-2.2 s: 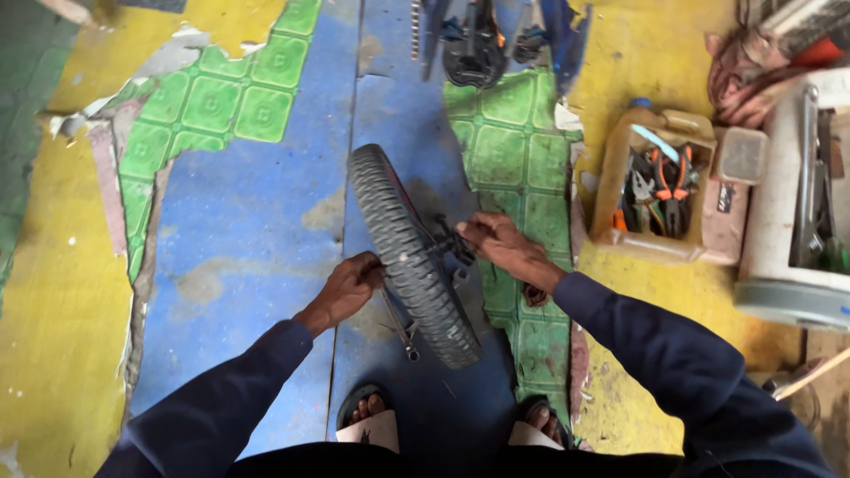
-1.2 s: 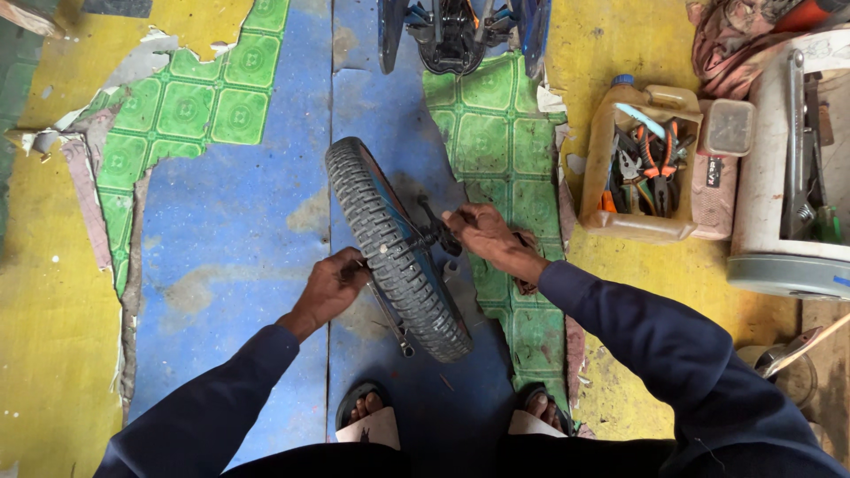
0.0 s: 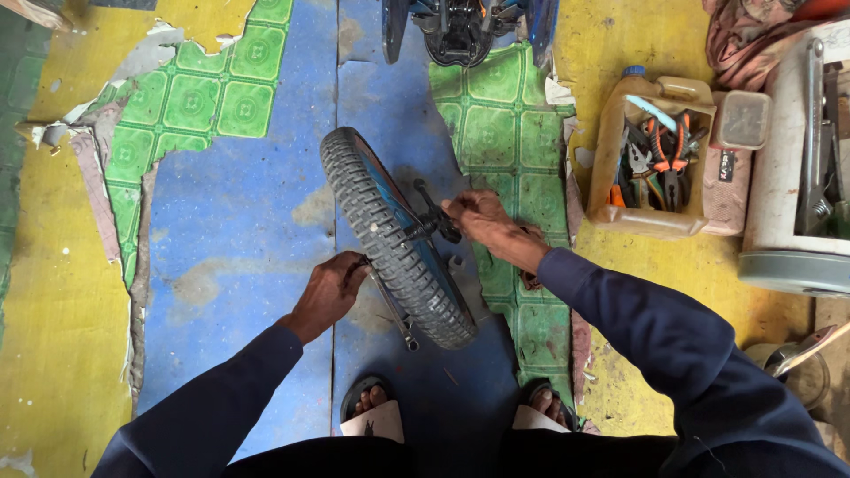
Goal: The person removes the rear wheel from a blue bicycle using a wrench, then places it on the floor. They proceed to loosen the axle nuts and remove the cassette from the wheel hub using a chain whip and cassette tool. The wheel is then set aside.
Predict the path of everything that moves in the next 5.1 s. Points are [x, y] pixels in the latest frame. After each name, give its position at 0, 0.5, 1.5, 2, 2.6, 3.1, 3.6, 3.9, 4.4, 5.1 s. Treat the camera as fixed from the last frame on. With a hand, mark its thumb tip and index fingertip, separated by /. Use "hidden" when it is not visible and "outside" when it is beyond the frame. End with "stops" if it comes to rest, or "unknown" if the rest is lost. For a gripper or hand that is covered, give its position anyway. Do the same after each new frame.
small bicycle wheel with blue rim: [398, 239] [391, 243] [431, 224] [439, 213] [385, 214] [371, 220] [398, 217] [407, 221] [415, 234] [421, 243]
black axle hanger bracket: [449, 228] [446, 233] hidden hidden [439, 217] [427, 220] hidden hidden hidden hidden
left hand: [370, 269]/[367, 264] [366, 269]/[368, 267] [386, 255]/[384, 238] [385, 244]/[383, 226] [353, 228]/[352, 209] [340, 233]/[347, 221] [365, 232]/[372, 226] [371, 232]/[378, 235] [366, 243]/[369, 254] [363, 248]/[362, 266]
right hand: [441, 202]/[450, 218] [434, 205]/[445, 221] [463, 192]/[480, 215] [468, 194]/[471, 217] [435, 199]/[434, 198] [425, 214]/[412, 191] [442, 215]/[436, 200] [449, 222]/[440, 201] [452, 230]/[438, 221] [445, 254]/[442, 238]

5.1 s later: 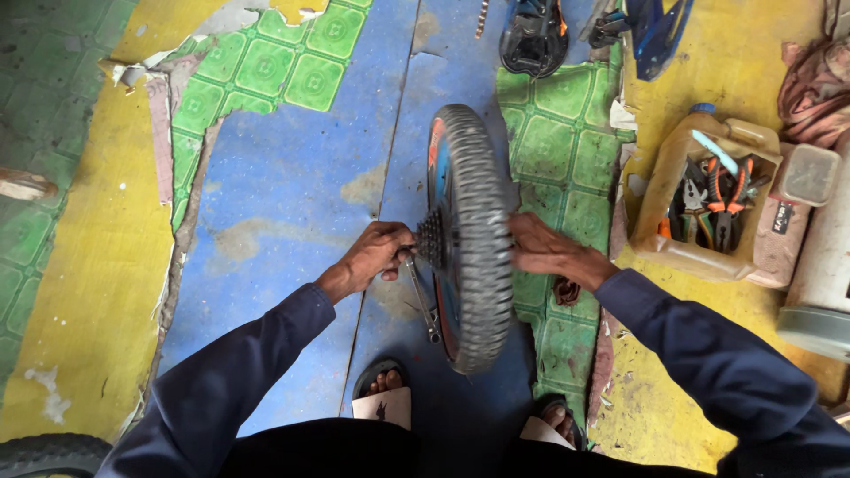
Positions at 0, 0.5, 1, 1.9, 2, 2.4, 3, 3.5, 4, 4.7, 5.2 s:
small bicycle wheel with blue rim: [467, 239] [480, 234] [480, 223] [477, 225] [478, 224] [469, 217] [429, 165] [396, 173] [411, 177] [412, 185] [404, 174]
left hand: [412, 234]/[408, 250] [426, 234]/[418, 251] [428, 228]/[422, 238] [431, 229]/[427, 239] [430, 227]/[427, 238] [425, 217]/[424, 228] [396, 164]/[409, 156] [530, 302]/[546, 267] [635, 368]/[657, 299] [431, 119]/[338, 54] [400, 133]/[355, 99]
right hand: [489, 254]/[486, 239] [516, 214]/[512, 216] [515, 221]/[500, 216] [515, 218]/[501, 214] [518, 221]/[506, 219] [504, 207]/[492, 197] [464, 164]/[463, 162] [440, 176]/[445, 166] [456, 179]/[458, 169] [447, 181]/[450, 167] [434, 216]/[447, 176]

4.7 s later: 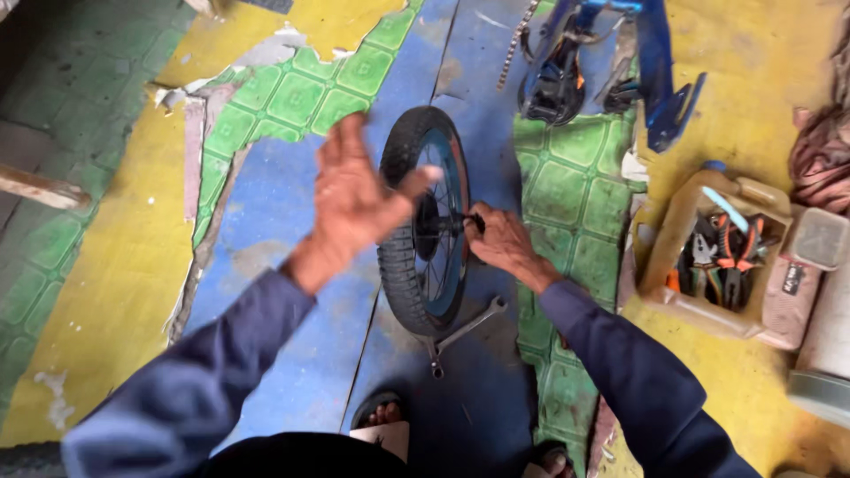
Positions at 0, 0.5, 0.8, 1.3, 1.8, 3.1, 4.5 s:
small bicycle wheel with blue rim: [425, 223] [418, 212] [395, 199] [390, 206] [421, 182] [421, 182] [423, 220]
left hand: [448, 166]/[366, 103] [418, 171]/[378, 137] [402, 185]/[348, 124] [396, 197]/[374, 155] [431, 247]/[394, 210] [275, 86]/[325, 45] [408, 233]/[437, 227]
right hand: [459, 218]/[463, 205] [444, 251]/[459, 214] [422, 221]/[446, 194] [408, 235]/[425, 190] [620, 333]/[631, 326] [495, 348]/[519, 381] [412, 353]/[442, 353]

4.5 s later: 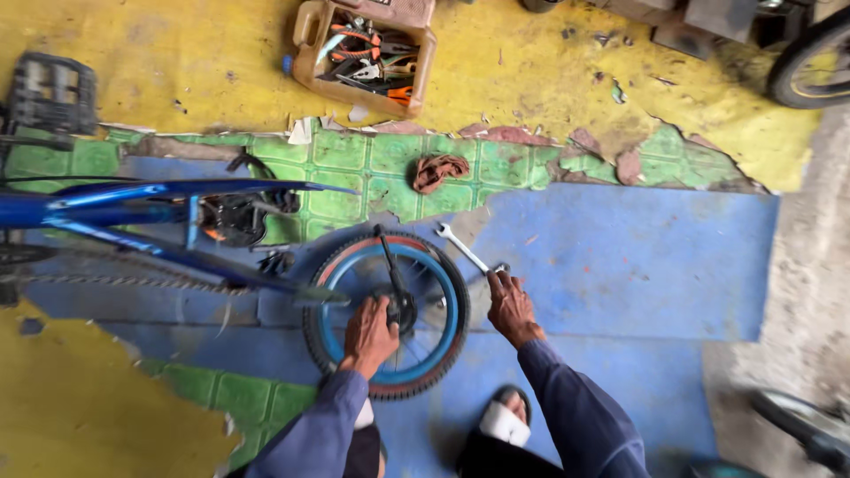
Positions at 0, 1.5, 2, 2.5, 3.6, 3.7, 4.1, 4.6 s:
small bicycle wheel with blue rim: [386, 312] [413, 297] [446, 262] [451, 264] [458, 265] [460, 268] [457, 273] [469, 275]
silver offset ring wrench: [498, 272] [563, 280] [563, 280] [563, 280] [563, 280] [554, 268] [558, 278] [515, 297]
silver open-ended combination wrench: [466, 252] [566, 258] [566, 258] [566, 258] [566, 258] [566, 258] [566, 258] [554, 261]
black axle hanger bracket: hidden [429, 318] [446, 278] hidden [492, 294] stops
left hand: [399, 320]/[388, 297] [414, 299]/[428, 276] [440, 264]/[446, 243] [454, 250]/[466, 237] [420, 225]/[403, 225] [429, 226]/[409, 222] [481, 247]/[451, 213] [503, 256]/[466, 215]
right hand: [492, 291]/[486, 267] [451, 280]/[449, 265] [480, 263]/[490, 255] [462, 250]/[463, 236] [556, 251]/[566, 245] [556, 265]/[572, 257] [555, 270]/[566, 273] [548, 266]/[559, 270]

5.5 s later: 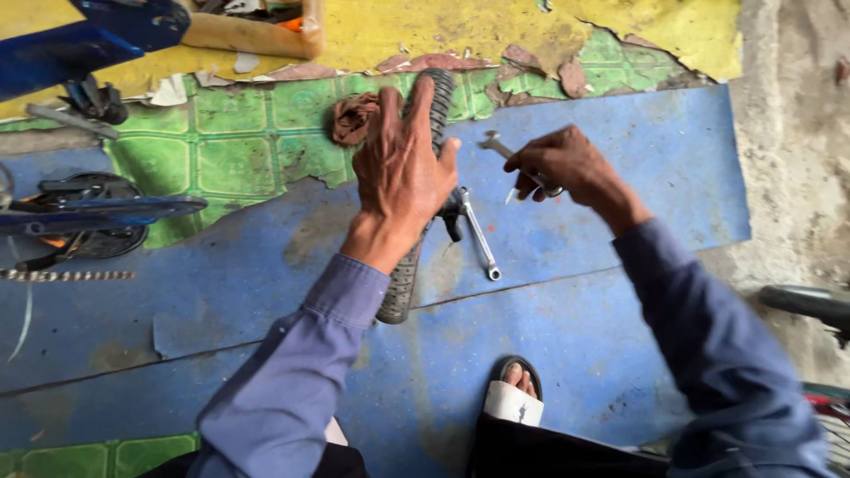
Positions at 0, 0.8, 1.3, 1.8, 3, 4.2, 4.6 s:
silver offset ring wrench: [479, 235] [479, 235] [479, 235] [479, 235] [492, 252] [472, 262] [465, 242]
silver open-ended combination wrench: [518, 162] [490, 167] [469, 190] [475, 151] [469, 148] [450, 136] [445, 138]
left hand: [454, 142]/[423, 80] [452, 145]/[461, 119] [456, 144]/[465, 122] [485, 165]/[460, 159] [465, 159]/[453, 146] [449, 143]/[437, 133] [441, 147]/[427, 143]
right hand: [521, 160]/[511, 170] [470, 181]/[472, 177] [462, 208]/[468, 200] [470, 178]/[461, 160] [477, 260]/[473, 255] [471, 219]/[465, 212] [460, 245]/[464, 247]

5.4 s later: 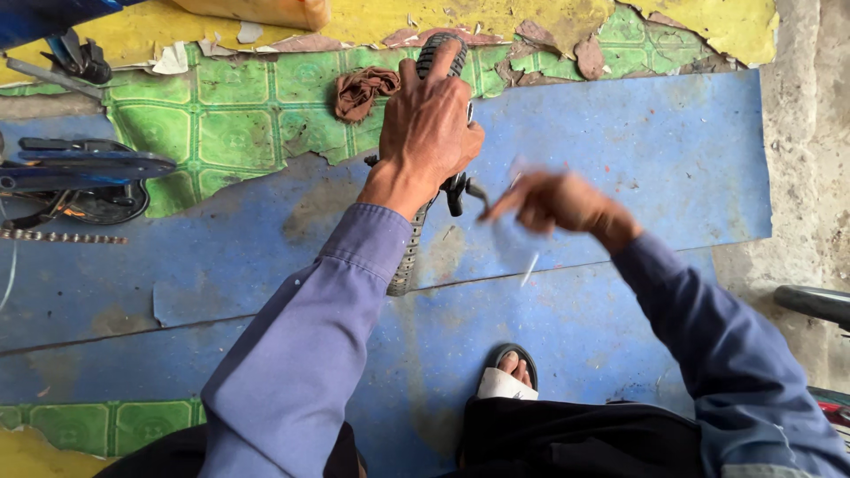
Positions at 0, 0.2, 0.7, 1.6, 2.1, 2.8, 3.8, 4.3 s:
small bicycle wheel with blue rim: [425, 166] [425, 166] [416, 167] [407, 166] [403, 166] [406, 168] [401, 166] [398, 170]
silver offset ring wrench: [491, 212] [472, 214] [505, 192] [487, 170] [517, 255] stops
silver open-ended combination wrench: [469, 117] [469, 121] [453, 118] [439, 117] [429, 113] [437, 113] [430, 114] [427, 118]
black axle hanger bracket: [456, 198] [456, 198] [456, 198] [456, 198] [443, 194] [446, 193] [444, 193] [498, 168]
left hand: [460, 133]/[445, 126] [460, 109]/[451, 113] [447, 130]/[436, 121] [439, 129]/[422, 124] [432, 130]/[415, 123] [435, 126]/[424, 123] [434, 127]/[415, 123] [431, 124]/[419, 116]
right hand: [509, 178]/[487, 210] [479, 252]/[460, 236] [512, 165]/[479, 186] [490, 192]/[485, 189] [463, 169]/[460, 199] [472, 170]/[465, 185] [462, 188]/[448, 166] [488, 175]/[489, 168]

